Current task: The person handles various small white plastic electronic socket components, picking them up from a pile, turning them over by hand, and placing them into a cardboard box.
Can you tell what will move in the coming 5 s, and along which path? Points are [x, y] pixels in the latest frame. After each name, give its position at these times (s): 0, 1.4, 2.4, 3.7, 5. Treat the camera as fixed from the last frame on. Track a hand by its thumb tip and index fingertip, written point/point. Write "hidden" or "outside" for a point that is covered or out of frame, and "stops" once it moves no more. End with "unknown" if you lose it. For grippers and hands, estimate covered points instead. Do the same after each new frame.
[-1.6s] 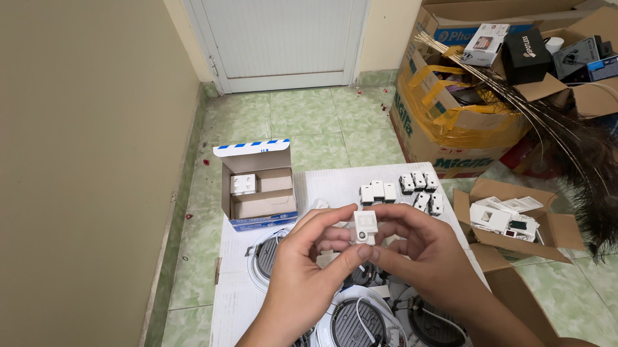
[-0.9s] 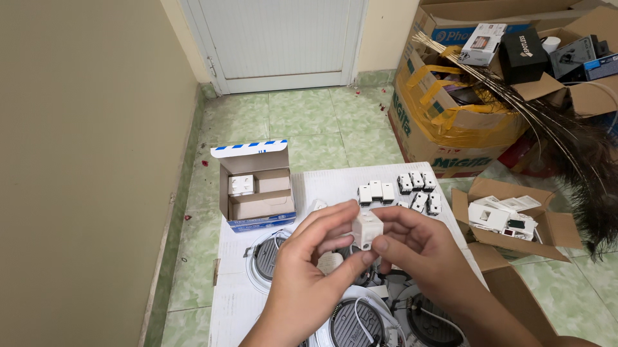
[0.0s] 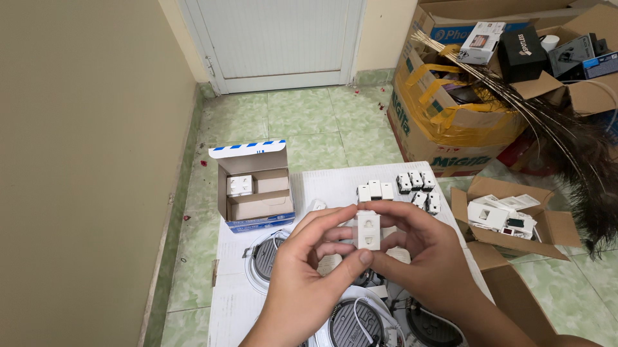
small white socket module: [368, 230] [360, 233] [358, 230] [357, 236] [263, 177]
left hand: [369, 255]/[358, 209] [366, 253]/[349, 214] [359, 250]/[350, 212] [354, 248]/[351, 217] [235, 215]/[222, 197]
right hand: [364, 253]/[366, 209] [363, 251]/[362, 214] [360, 253]/[361, 207] [358, 256]/[360, 217] [265, 194]/[262, 178]

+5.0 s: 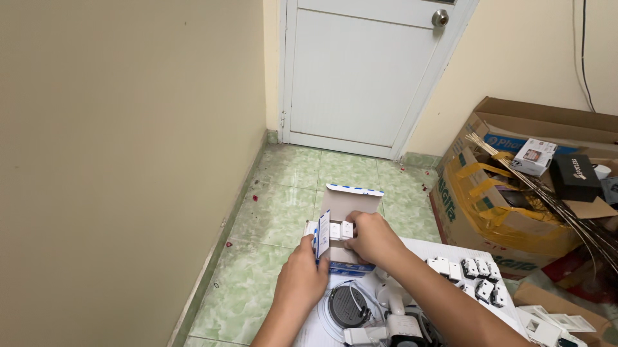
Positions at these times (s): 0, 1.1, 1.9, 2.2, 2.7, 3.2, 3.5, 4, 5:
small white socket module: [390, 271] [390, 271] [408, 253] [436, 293] [452, 295] [458, 292] [462, 291] [460, 293] [460, 296]
left hand: [325, 256]/[313, 238] [334, 257]/[313, 237] [395, 287]/[392, 285] [447, 316]/[441, 279] [457, 310]/[456, 279] [467, 311]/[456, 272] [467, 310]/[455, 270] [467, 306]/[467, 281] [467, 317]/[455, 275]
right hand: [349, 245]/[347, 230] [412, 246]/[398, 244] [412, 262]/[399, 238] [436, 304]/[421, 280] [452, 314]/[444, 281] [460, 311]/[450, 280] [460, 313]/[456, 278] [472, 316]/[457, 287] [463, 323]/[459, 280]

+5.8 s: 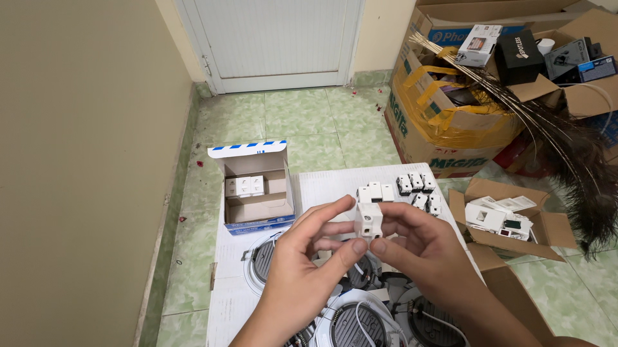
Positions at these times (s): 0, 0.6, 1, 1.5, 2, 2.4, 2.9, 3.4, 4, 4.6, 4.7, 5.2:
small white socket module: [369, 221] [368, 229] [372, 228] [368, 224] [372, 228] [364, 230] [371, 232] [363, 234] [360, 230] [366, 231] stops
left hand: [363, 244]/[354, 200] [369, 250]/[363, 210] [372, 254]/[360, 205] [367, 246]/[358, 205] [369, 249]/[363, 206] [365, 247]/[352, 213] [362, 247]/[356, 212] [368, 249]/[353, 216] [371, 250]/[356, 213] [356, 245]/[352, 214] [355, 244]/[352, 212] [351, 239]/[359, 223]
right hand: [375, 248]/[373, 212] [383, 236]/[362, 215] [380, 239]/[368, 212] [371, 250]/[368, 203] [365, 254]/[369, 208] [363, 249]/[366, 210] [361, 254]/[364, 213] [361, 252]/[358, 214] [363, 249]/[362, 214] [358, 255]/[367, 209] [357, 257]/[366, 211] [359, 260]/[371, 215]

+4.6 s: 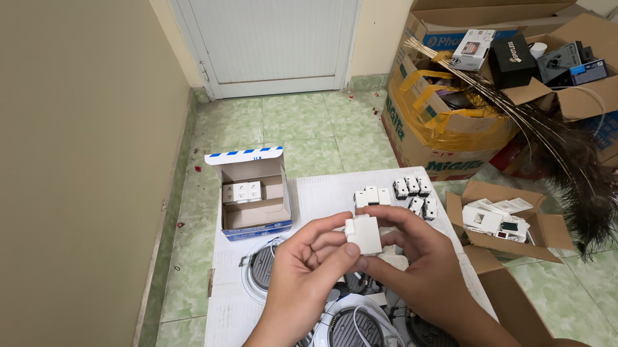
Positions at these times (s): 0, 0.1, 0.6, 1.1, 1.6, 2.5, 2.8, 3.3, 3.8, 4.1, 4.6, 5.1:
small white socket module: [363, 235] [363, 236] [365, 237] [362, 239] [285, 226] [229, 220] stops
small white socket module: hidden hidden hidden hidden hidden [318, 232] [325, 229] [335, 224] [355, 229] [372, 222] [361, 232] [362, 235]
left hand: [354, 249]/[349, 218] [353, 248]/[350, 217] [348, 244]/[357, 227] [355, 250]/[357, 226] [286, 232]/[279, 218] [232, 235]/[231, 214] [230, 232]/[222, 215] [260, 233]/[242, 245] [354, 270]/[340, 221] [375, 247]/[368, 201] [362, 257]/[353, 212] [362, 260]/[354, 214]
right hand: [356, 259]/[364, 213] [355, 262]/[364, 215] [357, 264]/[368, 219] [357, 260]/[366, 223] [300, 247]/[297, 214] [235, 235]/[233, 223] [274, 205]/[254, 191] [344, 233]/[330, 219] [360, 239]/[354, 213] [379, 244]/[371, 204] [369, 253]/[362, 214] [369, 256]/[361, 218]

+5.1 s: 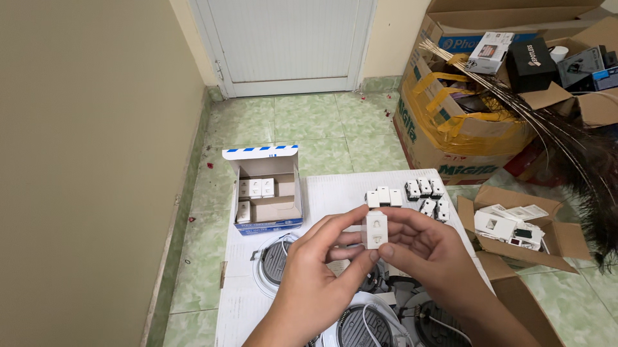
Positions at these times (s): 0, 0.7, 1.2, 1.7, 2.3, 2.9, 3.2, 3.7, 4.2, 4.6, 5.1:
right hand: [382, 252]/[375, 215] [382, 256]/[379, 214] [389, 247]/[380, 222] [380, 259]/[378, 215] [387, 251]/[382, 227] [380, 259]/[382, 220] [392, 253]/[374, 217] [387, 249]/[380, 219] [378, 257]/[376, 211] [377, 261]/[380, 214] [375, 260]/[378, 218]

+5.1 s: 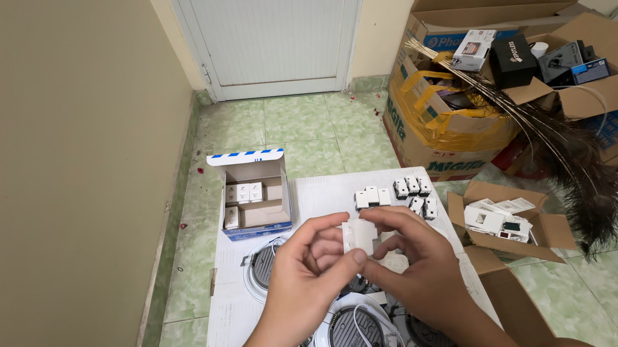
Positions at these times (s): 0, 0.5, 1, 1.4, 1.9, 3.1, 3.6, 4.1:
small white socket module: [359, 236] [366, 238] [360, 238] [360, 240] [358, 236] [357, 242] [325, 242] [255, 209]
left hand: [361, 256]/[349, 219] [355, 253]/[349, 219] [362, 255]/[348, 219] [360, 257]/[351, 220] [371, 259]/[355, 220] [342, 244]/[359, 229] [329, 251]/[327, 222] [207, 228]/[206, 206]
right hand: [361, 259]/[362, 217] [357, 263]/[366, 221] [362, 258]/[360, 221] [362, 258]/[363, 218] [362, 257]/[365, 219] [353, 262]/[361, 224] [333, 257]/[330, 228] [256, 225]/[254, 197]

